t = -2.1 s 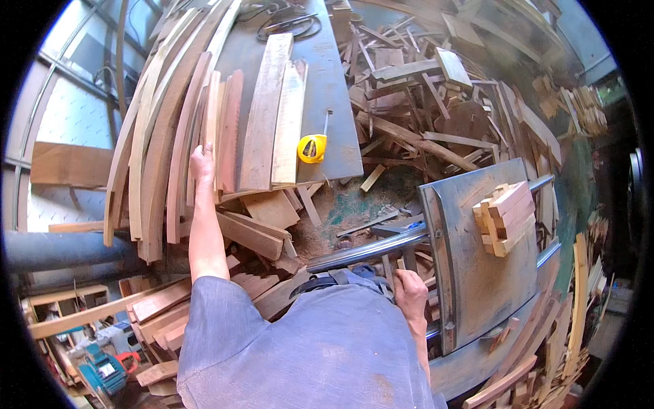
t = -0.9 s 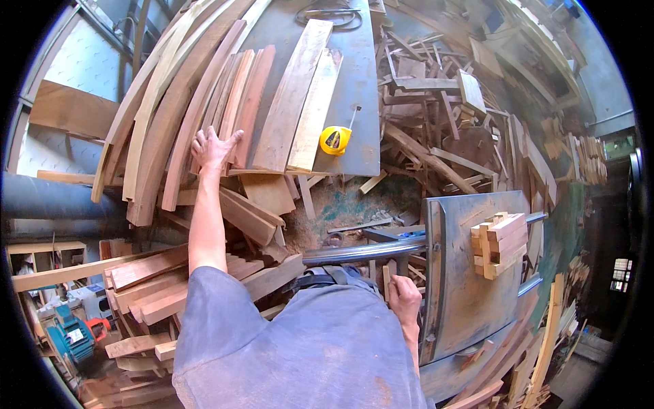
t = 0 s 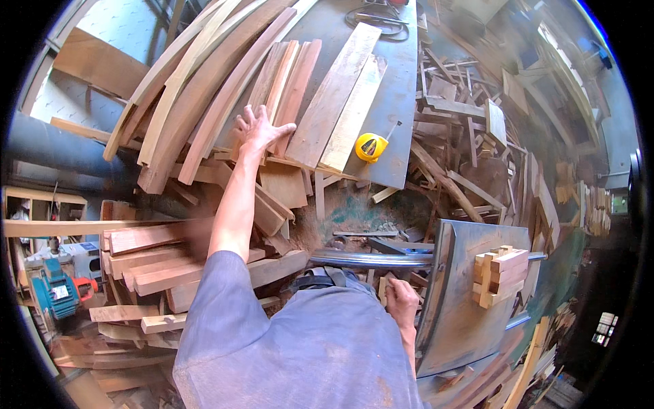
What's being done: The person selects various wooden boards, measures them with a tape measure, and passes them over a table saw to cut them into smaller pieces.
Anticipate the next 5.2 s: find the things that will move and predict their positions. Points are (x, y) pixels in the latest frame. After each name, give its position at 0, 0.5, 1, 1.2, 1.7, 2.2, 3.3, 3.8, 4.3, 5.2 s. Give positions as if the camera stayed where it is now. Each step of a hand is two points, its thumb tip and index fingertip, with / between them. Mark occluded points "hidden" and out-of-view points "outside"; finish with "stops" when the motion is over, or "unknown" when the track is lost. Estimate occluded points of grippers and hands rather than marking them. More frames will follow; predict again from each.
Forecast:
reddish wooden strip: (227, 90) (227, 90) (227, 90) (236, 80) (231, 92) (235, 89) (240, 75) (240, 79) (228, 96) (228, 96)
left hand: (294, 131)/(262, 107) (285, 124)/(257, 102) (213, 145)/(197, 135) (212, 144)/(199, 138) (200, 139)/(185, 139) (161, 160)/(144, 153) (211, 153)/(196, 138) (214, 150)/(202, 133) (251, 217)/(236, 205) (277, 227)/(263, 215)

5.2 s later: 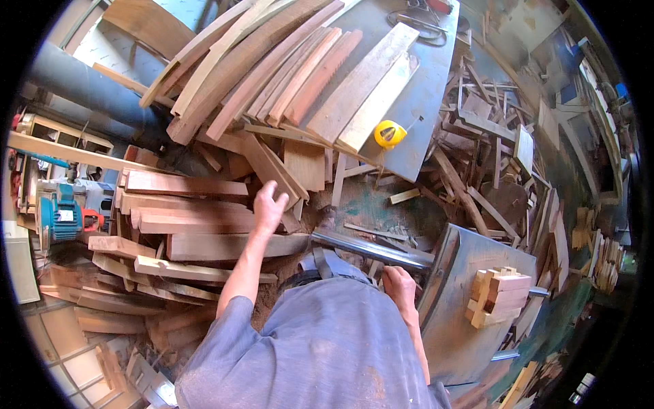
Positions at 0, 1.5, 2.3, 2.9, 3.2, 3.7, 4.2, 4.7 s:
reddish wooden strip: (267, 67) (313, 90) (339, 114) (344, 109) (357, 111) (357, 111) (353, 112) (350, 111)
left hand: (287, 196)/(277, 183) (310, 128)/(319, 137) (326, 142)/(356, 159) (341, 163)/(353, 167) (354, 180)/(360, 170) (355, 182)/(358, 175) (358, 188)/(360, 187) (348, 194)/(347, 190)
right hand: (386, 276)/(387, 269) (375, 264)/(377, 257) (370, 250)/(366, 246) (343, 223)/(358, 208) (353, 218)/(358, 213) (356, 216)/(356, 211) (343, 223)/(347, 213) (388, 161)/(402, 136)

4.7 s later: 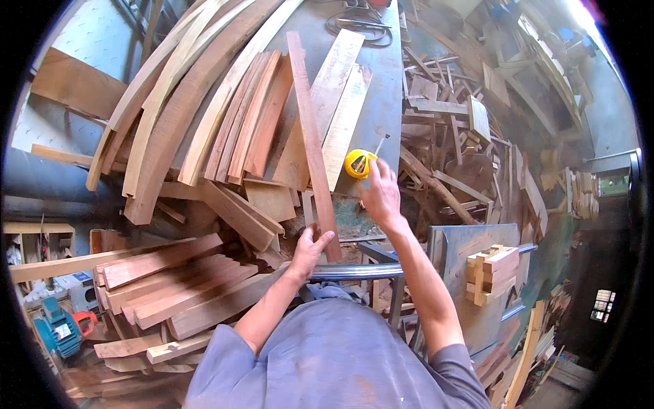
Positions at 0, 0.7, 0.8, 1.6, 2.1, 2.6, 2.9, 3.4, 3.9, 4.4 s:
yellow tape measure: (359, 164) (385, 265) (386, 282) (407, 340) (383, 288) (375, 293) (375, 291) (378, 292) (386, 287) (373, 225)
reddish wooden strip: (312, 143) (311, 146) (311, 146) (311, 146) (311, 146) (326, 155) (330, 155) (327, 155) (318, 152) (300, 157)
left hand: (333, 233)/(329, 225) (360, 248)/(367, 250) (370, 253)/(377, 259) (250, 87)/(252, 87) (307, 203)/(304, 203) (330, 214)/(350, 220) (335, 212)/(353, 219) (330, 213)/(351, 218) (325, 219)/(340, 229) (300, 223)/(329, 235)
right hand: (363, 188)/(373, 160) (383, 284)/(384, 245) (384, 303)/(384, 268) (400, 339)/(395, 322) (377, 278)/(376, 267) (367, 286)/(372, 273) (367, 284)/(372, 272) (371, 285)/(372, 268) (393, 271)/(394, 251) (386, 203)/(378, 205)

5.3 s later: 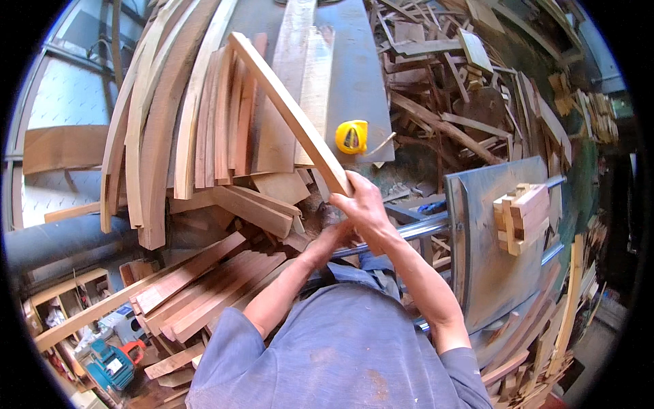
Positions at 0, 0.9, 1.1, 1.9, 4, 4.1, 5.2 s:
reddish wooden strip: (291, 112) (467, 236) (476, 247) (472, 328) (440, 326) (441, 326) (467, 317)
left hand: (344, 212)/(360, 220) (460, 240)/(458, 239) (473, 256)/(466, 252) (452, 347)/(451, 339) (420, 308)/(432, 296) (421, 307)/(433, 295) (456, 276)/(469, 266)
right hand: (335, 198)/(345, 180) (438, 326)/(456, 313) (433, 336)/(448, 323) (444, 369)/(460, 365) (423, 351)/(434, 344) (423, 350)/(434, 343) (456, 360)/(464, 357)

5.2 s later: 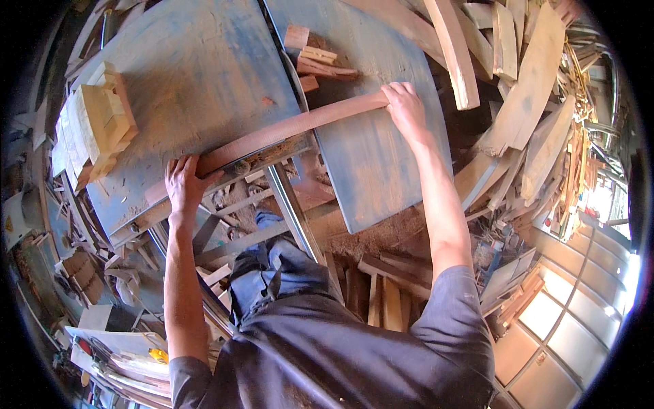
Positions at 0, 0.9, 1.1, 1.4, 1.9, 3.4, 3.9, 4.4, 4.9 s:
reddish wooden strip: (281, 130) (232, 154) (232, 150) (221, 150) (140, 270) (153, 377) stops
short reddish wood offcut: (358, 104) outside hidden hidden hidden hidden hidden hidden hidden
left hand: (217, 173)/(198, 160) (245, 164)/(228, 146) (247, 161)/(229, 142) (249, 153)/(242, 140) (172, 285)/(168, 279) (241, 407)/outside (204, 390)/(207, 389) (225, 406)/outside (228, 407)/outside
right hand: (392, 103)/(386, 88) outside (106, 40)/outside (184, 182)/(172, 160) (162, 269)/(151, 263) (178, 336)/(171, 339) (186, 336)/(180, 338) (187, 339)/(180, 341) (184, 342)/(180, 344)

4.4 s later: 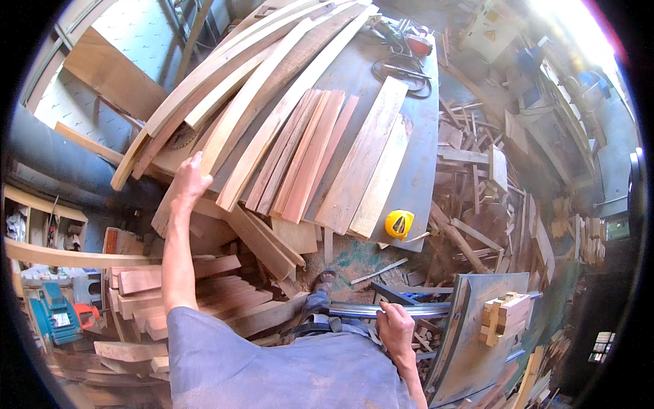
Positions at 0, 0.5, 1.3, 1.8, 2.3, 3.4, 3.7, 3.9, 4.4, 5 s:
long pale wooden strip: (248, 92) (218, 95) (251, 84) stops
long reddish-brown board: (202, 92) (202, 92) (229, 65) (256, 84) (345, 144) (296, 132) (301, 134) (303, 142) (326, 139) (366, 224)
left hand: (207, 174)/(201, 153) (196, 165)/(181, 149) (138, 167)/(129, 155) (190, 184)/(195, 193) (355, 253)/(347, 241) (293, 254)/(308, 251) (303, 257)/(317, 252) (308, 248)/(325, 249) (341, 243)/(346, 251) (333, 157)/(339, 170)
right hand: (383, 314)/(385, 305) (379, 303)/(379, 295) (407, 339)/(407, 335) (374, 299)/(375, 293) (369, 271)/(358, 265) (361, 301)/(358, 292) (363, 304)/(361, 295) (363, 292)/(358, 285) (353, 263)/(354, 258) (399, 362)/(410, 353)

